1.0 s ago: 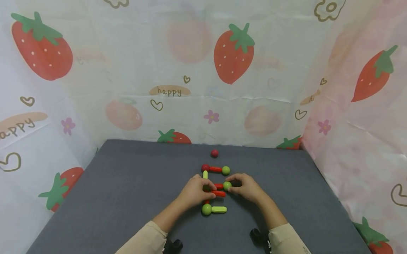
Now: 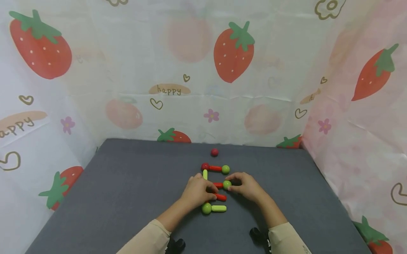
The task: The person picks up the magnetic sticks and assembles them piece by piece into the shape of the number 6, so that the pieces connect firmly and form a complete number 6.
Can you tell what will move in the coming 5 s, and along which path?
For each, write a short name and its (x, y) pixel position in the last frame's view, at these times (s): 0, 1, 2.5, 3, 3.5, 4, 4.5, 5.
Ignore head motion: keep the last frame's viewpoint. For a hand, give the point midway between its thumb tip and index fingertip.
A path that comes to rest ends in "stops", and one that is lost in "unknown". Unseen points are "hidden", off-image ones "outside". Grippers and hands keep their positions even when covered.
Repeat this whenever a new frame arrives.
red magnetic stick: (219, 197) (218, 197) (218, 197) (218, 197) (218, 197) (227, 191) (232, 194) (231, 195)
left hand: (215, 190) (213, 182) stops
right hand: (222, 180) (222, 180) (214, 191) (213, 192) (213, 193) (223, 188) (228, 190) (228, 190)

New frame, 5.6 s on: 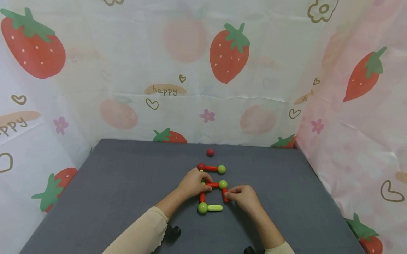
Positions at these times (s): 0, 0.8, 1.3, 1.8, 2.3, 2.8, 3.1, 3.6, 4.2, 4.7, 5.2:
left hand: (209, 182) (210, 182) (206, 186) (210, 203) stops
right hand: (222, 190) (222, 191) (221, 191) (221, 191) (221, 192) (221, 192) (222, 190) (217, 159) (210, 148) (207, 149) (206, 151)

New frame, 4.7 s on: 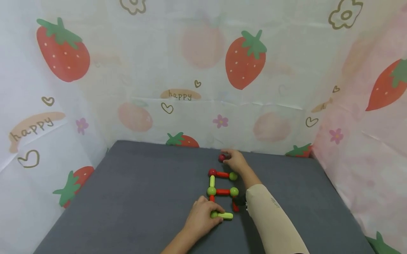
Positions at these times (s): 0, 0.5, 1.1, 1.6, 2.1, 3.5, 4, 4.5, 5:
dark red magnetic ball: (222, 158) (222, 159) (223, 155) (224, 155) (229, 165) (239, 203) (238, 210) (238, 214) (237, 216)
right hand: (219, 154) (217, 156) (217, 153) (218, 153) (223, 162) (233, 197) (231, 204) (231, 209) (230, 210)

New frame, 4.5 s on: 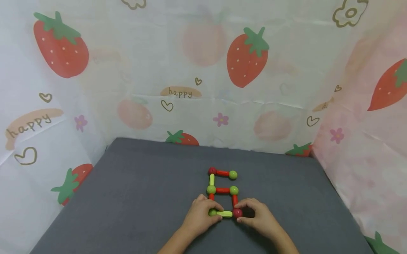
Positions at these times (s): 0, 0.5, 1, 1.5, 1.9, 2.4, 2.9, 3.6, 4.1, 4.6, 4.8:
right hand: (231, 208) (229, 209) (228, 208) (229, 201) (230, 198) (230, 200) stops

